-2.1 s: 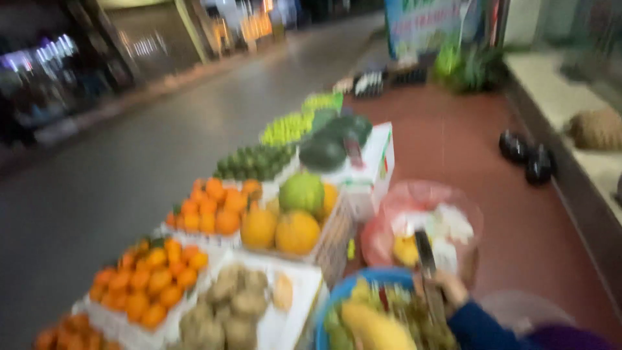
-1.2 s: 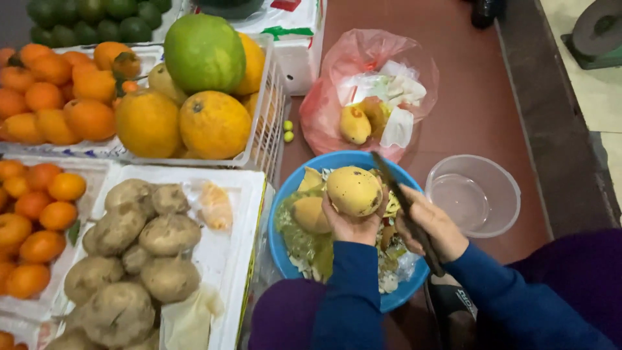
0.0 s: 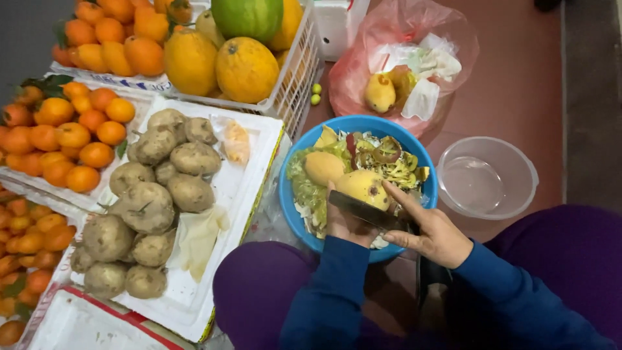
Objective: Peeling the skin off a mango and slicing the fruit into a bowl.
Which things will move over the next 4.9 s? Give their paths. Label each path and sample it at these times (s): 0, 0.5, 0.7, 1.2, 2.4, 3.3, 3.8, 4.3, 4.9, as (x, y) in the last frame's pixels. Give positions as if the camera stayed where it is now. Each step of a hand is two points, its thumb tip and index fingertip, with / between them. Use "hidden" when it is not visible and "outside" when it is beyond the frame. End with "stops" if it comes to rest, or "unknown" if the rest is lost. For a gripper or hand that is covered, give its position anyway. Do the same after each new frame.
yellow mango: (362, 192) (354, 198) (353, 197) (348, 202) (340, 209) (342, 218) (332, 221) (330, 202) (336, 204)
dark-bladed knife: (379, 217) (367, 216) (366, 214) (358, 207) (375, 210) (378, 213) (375, 203) (360, 219) (359, 229)
left hand: (325, 183)/(361, 181) (322, 187)/(353, 186) (322, 191)/(350, 188) (319, 187)/(345, 188) (321, 185)/(334, 198) (324, 196)/(336, 204) (320, 190)/(334, 202) (305, 180)/(325, 189) (310, 184)/(332, 193)
right hand: (382, 238)/(382, 177) (370, 235)/(369, 182) (366, 234)/(368, 184) (359, 224)/(361, 184) (372, 203)/(361, 192) (377, 204)/(369, 202) (372, 207)/(373, 200) (366, 231)/(367, 199) (356, 241)/(363, 200)

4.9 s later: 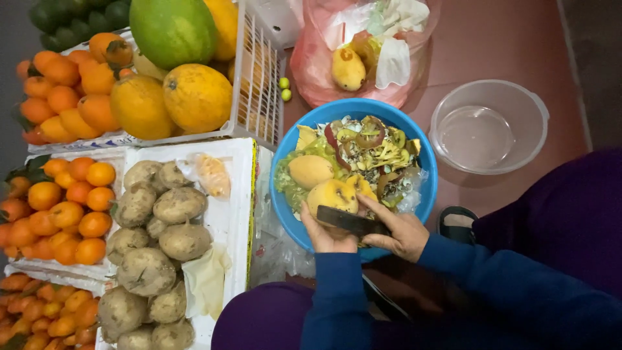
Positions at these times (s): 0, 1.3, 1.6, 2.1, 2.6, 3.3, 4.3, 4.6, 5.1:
yellow mango: (332, 203) (330, 212) (318, 211) (315, 204) (316, 205) (316, 201) (317, 200) stops
dark-bladed knife: (363, 226) (361, 209) (376, 206) (367, 207) (353, 223) (349, 213) (352, 218) (351, 217) (339, 193)
left hand: (296, 195)/(326, 191) (298, 197)/(324, 196) (284, 201)/(309, 197) (280, 202)/(306, 196) (285, 201)/(308, 193) (287, 201)/(308, 187) stops
right hand: (364, 240)/(359, 192) (359, 222)/(362, 178) (378, 209)/(381, 191) (366, 220)/(364, 193) (354, 235)/(352, 193) (349, 227)/(349, 187) (344, 224)/(345, 184) (343, 224)/(345, 183) (339, 216)/(342, 178)

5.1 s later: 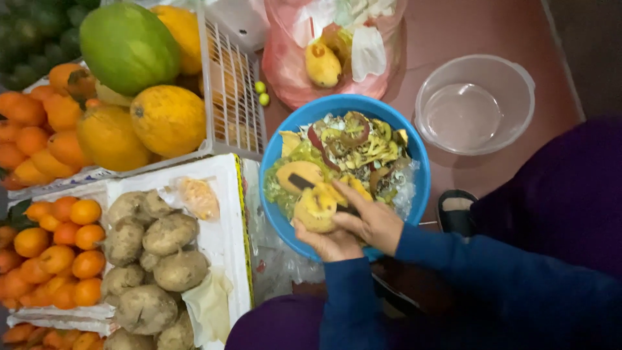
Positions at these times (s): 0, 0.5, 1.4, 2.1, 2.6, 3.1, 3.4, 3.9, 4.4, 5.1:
yellow mango: (318, 209) (317, 212) (316, 213) (332, 213) (337, 217) (340, 220) (345, 223) (338, 217) (335, 215) (348, 226)
dark-bladed knife: (335, 202) (343, 210) (370, 188) (371, 234) (357, 229) (355, 218) (354, 211) (375, 184) (374, 218) (365, 206)
left hand: (283, 219)/(306, 196) (277, 214)/(304, 192) (281, 220)/(298, 204) (290, 209)/(311, 198) (303, 208)/(325, 196) (311, 209)/(316, 196) (320, 215)/(318, 192) (312, 219)/(316, 197) (318, 214)/(311, 197) (332, 214)/(329, 209)
right hand: (338, 227)/(336, 185) (345, 223)/(344, 182) (375, 201)/(370, 166) (390, 250)/(364, 204) (375, 241)/(348, 197) (365, 234)/(342, 192) (356, 226)/(334, 189) (389, 182)/(364, 167) (384, 230)/(362, 197) (368, 210)/(357, 197)

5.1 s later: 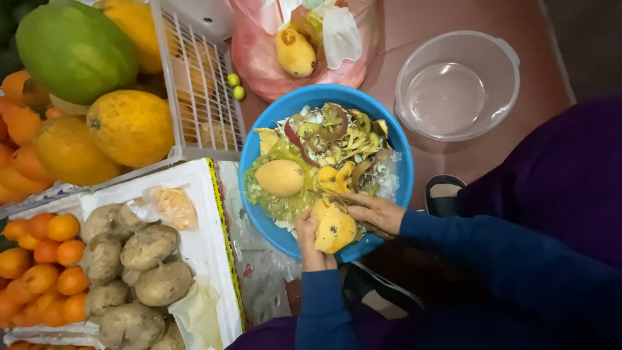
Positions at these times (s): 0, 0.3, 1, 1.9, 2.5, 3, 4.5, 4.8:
yellow mango: (332, 226) (328, 231) (312, 219) (312, 215) (316, 219) (324, 222) (313, 220) (318, 225)
dark-bladed knife: (348, 203) (352, 204) (357, 203) (351, 237) (350, 229) (345, 219) (337, 221) (338, 214)
left hand: (313, 216)/(312, 208) (309, 214)/(312, 208) (294, 207)/(293, 201) (279, 206)/(302, 199) (283, 207)/(306, 205) (296, 209)/(314, 205) (297, 217)/(292, 210) (297, 220)/(296, 212)
right hand: (350, 208)/(339, 194) (351, 207)/(343, 194) (358, 204)/(351, 189) (368, 251)/(358, 215) (364, 243)/(357, 203) (352, 233)/(347, 202) (345, 229)/(334, 206) (344, 223)/(334, 199)

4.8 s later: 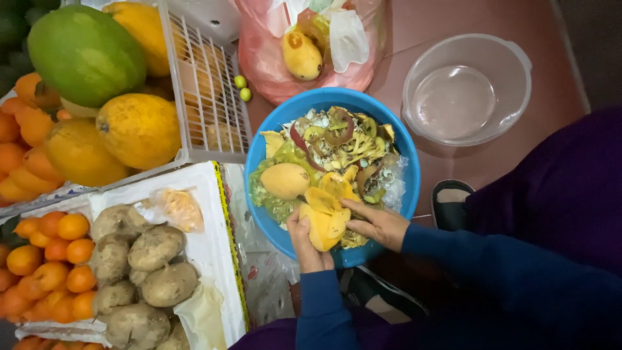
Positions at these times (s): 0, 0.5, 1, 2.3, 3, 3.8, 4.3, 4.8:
yellow mango: (324, 222) (323, 231) (327, 242) (316, 239) (313, 223) (308, 223) (311, 222) (306, 223)
dark-bladed knife: (344, 211) (340, 223) (344, 221) (333, 223) (339, 238) (348, 243) (342, 233) (351, 185)
left hand: (303, 217)/(302, 209) (296, 214)/(308, 211) (296, 220)/(314, 218) (285, 225)/(301, 220) (281, 218)/(299, 212) (275, 221)/(295, 213) (278, 220)/(297, 211) (272, 218)/(292, 209)
right hand: (349, 221)/(340, 197) (346, 224)/(338, 201) (347, 228)/(340, 203) (344, 236)/(335, 206) (356, 247)/(344, 211) (365, 255)/(350, 215) (354, 243)/(343, 206) (353, 203)/(349, 171)

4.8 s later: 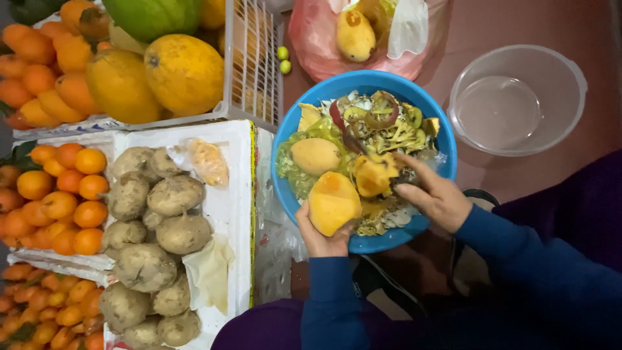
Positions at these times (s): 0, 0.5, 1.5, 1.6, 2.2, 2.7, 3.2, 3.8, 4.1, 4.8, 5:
yellow mango: (334, 203) (334, 201) (336, 203) (337, 203) (342, 211) (353, 215) (340, 211) (343, 207) (343, 208) (348, 219) (349, 218)
dark-bladed knife: (389, 175) (387, 190) (379, 223) (377, 221) (355, 195) (357, 178) (371, 184) (354, 216) (351, 218) (349, 195) (351, 190)
left hand: (304, 191)/(321, 188) (306, 195)/(319, 190) (304, 192)/(328, 191) (307, 193)/(329, 193) (313, 196)/(330, 195) (322, 202)/(337, 196) (312, 200)/(335, 198) (316, 205)/(335, 200) (316, 206)/(336, 199) (317, 204)/(341, 198) (318, 207)/(341, 198)
right hand: (389, 192)/(388, 162) (405, 201)/(395, 177) (390, 240)/(379, 199) (389, 238)/(378, 197) (365, 210)/(354, 175) (367, 182)/(353, 168) (377, 181)/(378, 207) (362, 236)/(350, 190) (363, 235)/(349, 190) (361, 217)/(350, 177) (360, 206)/(347, 171)

